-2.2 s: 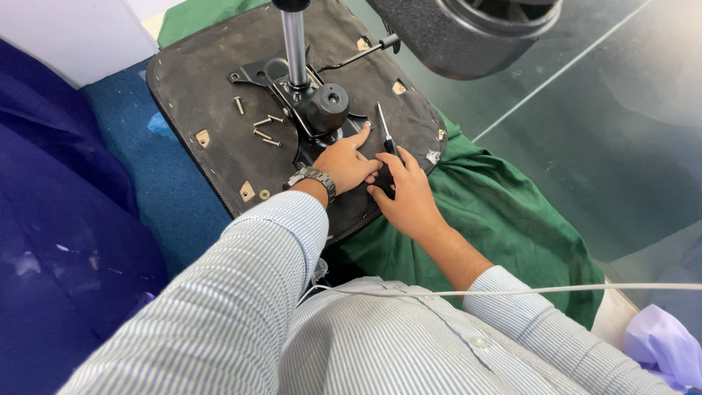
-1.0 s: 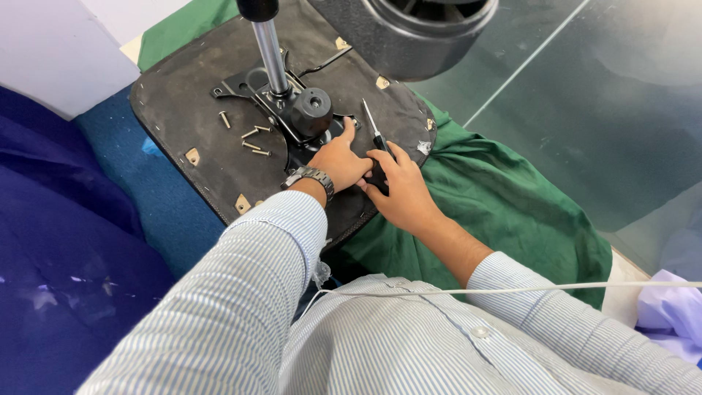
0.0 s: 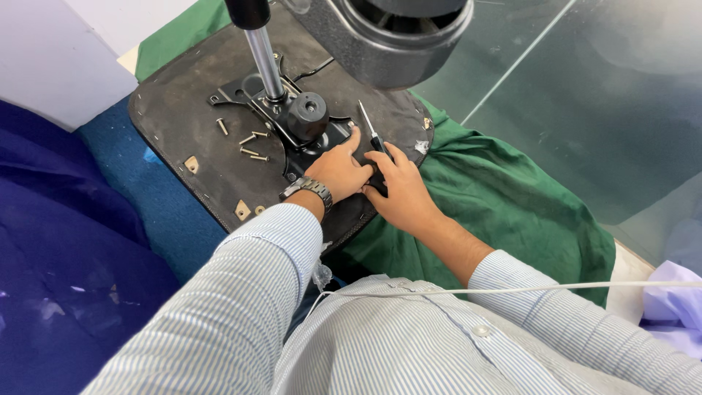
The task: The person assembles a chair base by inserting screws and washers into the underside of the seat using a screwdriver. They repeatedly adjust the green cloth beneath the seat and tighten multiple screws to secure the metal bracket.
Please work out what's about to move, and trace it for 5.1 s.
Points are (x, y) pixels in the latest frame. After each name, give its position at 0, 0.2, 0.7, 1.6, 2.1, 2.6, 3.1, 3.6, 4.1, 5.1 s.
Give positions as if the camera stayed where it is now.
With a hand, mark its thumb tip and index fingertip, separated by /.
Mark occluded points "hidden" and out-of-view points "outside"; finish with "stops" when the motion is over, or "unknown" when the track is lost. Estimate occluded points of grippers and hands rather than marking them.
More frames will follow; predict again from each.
left hand: (365, 172)/(349, 126) (364, 171)/(339, 123) (364, 169)/(342, 120) (361, 166)/(343, 120) (359, 156)/(340, 122) (360, 136)/(350, 124) (366, 139)/(345, 123) (372, 137)/(348, 123) (375, 143)/(350, 122) (374, 146)/(342, 118)

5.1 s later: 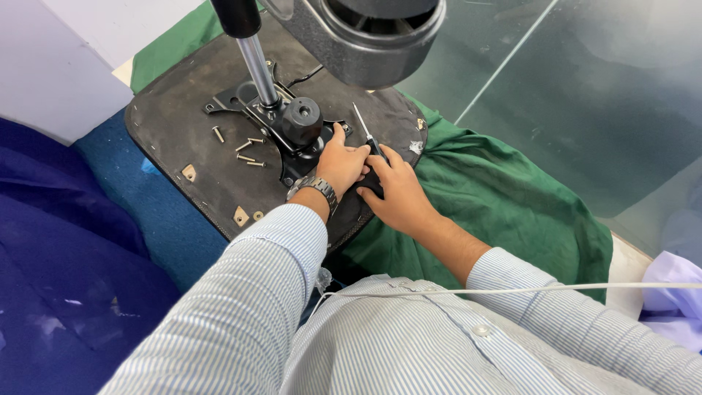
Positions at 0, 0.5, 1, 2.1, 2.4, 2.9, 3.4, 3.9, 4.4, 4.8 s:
black-handled screwdriver: (372, 143) (370, 145) (370, 143) (370, 143) (370, 142) (367, 145) (366, 147) (376, 151) (407, 166) (416, 181)
silver screw: (347, 128) (341, 132) (341, 131) (341, 130) (340, 128) (333, 135) (270, 168) stops
left hand: (367, 149)/(335, 123) (363, 152)/(333, 127) (364, 149)/(337, 123) (363, 149)/(339, 124) (364, 148)/(326, 122) (361, 160)/(345, 132) (262, 196)/(260, 178) (233, 206)/(171, 216) (254, 203)/(204, 217) (244, 192)/(190, 198)
right hand: (362, 194)/(364, 161) (361, 195)/(363, 158) (360, 195)/(363, 156) (360, 194)/(362, 157) (360, 194)/(361, 156) (359, 196)/(358, 162) (354, 193)/(354, 163) (381, 176)/(391, 142) (389, 176)/(391, 183) (405, 189)/(400, 196)

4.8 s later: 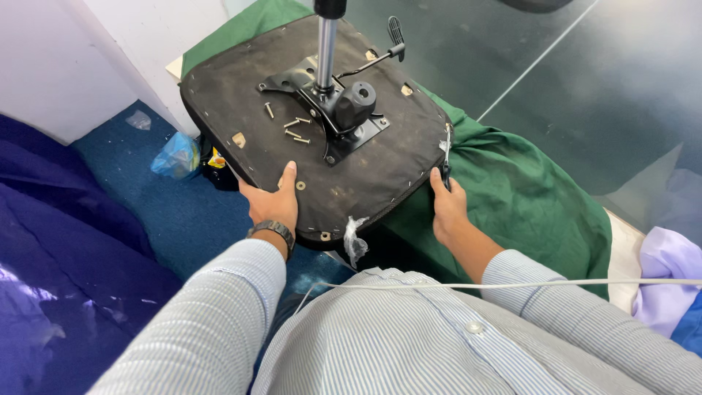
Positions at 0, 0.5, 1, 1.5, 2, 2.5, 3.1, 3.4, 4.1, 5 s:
black-handled screwdriver: (446, 165) (449, 164) (449, 162) (432, 144) (414, 141) (390, 123) (398, 112) (390, 110) (383, 106) (383, 108)
black office chair seat with bracket and base: (324, 105) (320, 98) (315, 96) (302, 100) stops
silver screw: (383, 122) (383, 122) (383, 122) (383, 122) (383, 122) (383, 122) (383, 122) (378, 112) (389, 119) (400, 115)
left hand: (295, 169)/(238, 176) (271, 149)/(234, 148) (258, 139)/(223, 135) (247, 178)/(199, 197) (291, 168)/(279, 156) (358, 154)/(344, 130) (359, 154)/(351, 137) (359, 156)/(350, 139) (358, 157)/(349, 140) (358, 164)/(345, 145)
right hand: (436, 172)/(431, 179) (438, 174)/(445, 190) (438, 170)/(440, 185) (417, 155)/(418, 163) (408, 163)/(421, 162) (397, 135)/(400, 127) (406, 106)/(420, 86) (397, 107)/(407, 80) (385, 88)/(394, 80) (381, 89)/(376, 73)

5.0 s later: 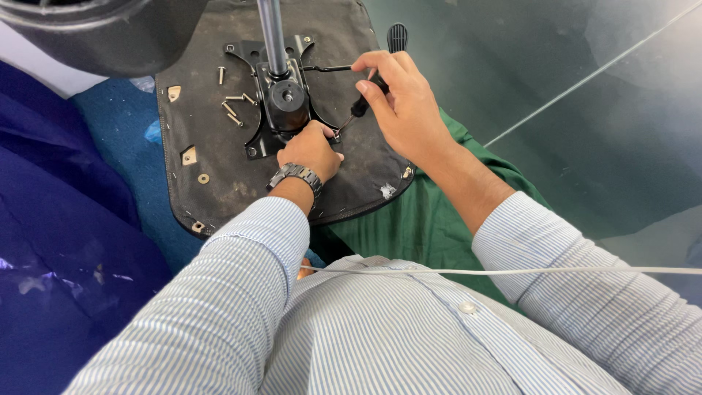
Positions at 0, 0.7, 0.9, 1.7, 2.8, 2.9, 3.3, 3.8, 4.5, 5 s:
black-handled screwdriver: (360, 106) (358, 107) (358, 104) (353, 100) (345, 103) (344, 104) (345, 96) (358, 98) stops
silver screw: (337, 135) (334, 136) (334, 134) (334, 133) (315, 145) (316, 146) (321, 138) (330, 135) stops
right hand: (359, 84)/(354, 65) (354, 84)/(357, 51) (358, 81)/(365, 46) (359, 85)/(348, 36) (347, 77)/(350, 33) (344, 80)/(343, 37) (353, 80)/(353, 27) (360, 80)/(370, 36) (357, 70)/(354, 42) (363, 64)/(365, 31)

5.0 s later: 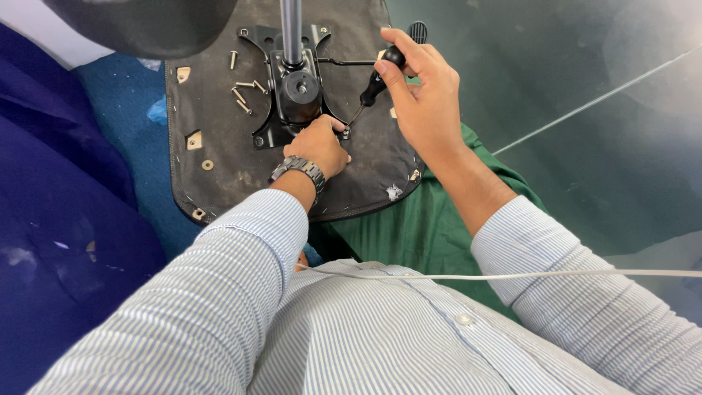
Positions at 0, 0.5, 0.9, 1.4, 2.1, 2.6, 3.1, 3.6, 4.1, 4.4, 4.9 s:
black-handled screwdriver: (370, 94) (369, 94) (370, 96) (403, 137) (399, 187) (399, 191) stops
left hand: (348, 161)/(341, 133) (348, 159)/(340, 129) (350, 160)/(343, 133) (341, 132)/(335, 130) (344, 134)/(341, 133) (342, 137)/(335, 116) (340, 140)/(345, 127) (342, 144)/(335, 117) (346, 142)/(347, 129) (345, 142)/(335, 117) (347, 141)/(348, 125)
right hand: (379, 64)/(384, 29) (375, 69)/(381, 37) (378, 75)/(378, 39) (419, 77)/(408, 64) (382, 136)/(372, 137) (379, 137)/(372, 138) stops

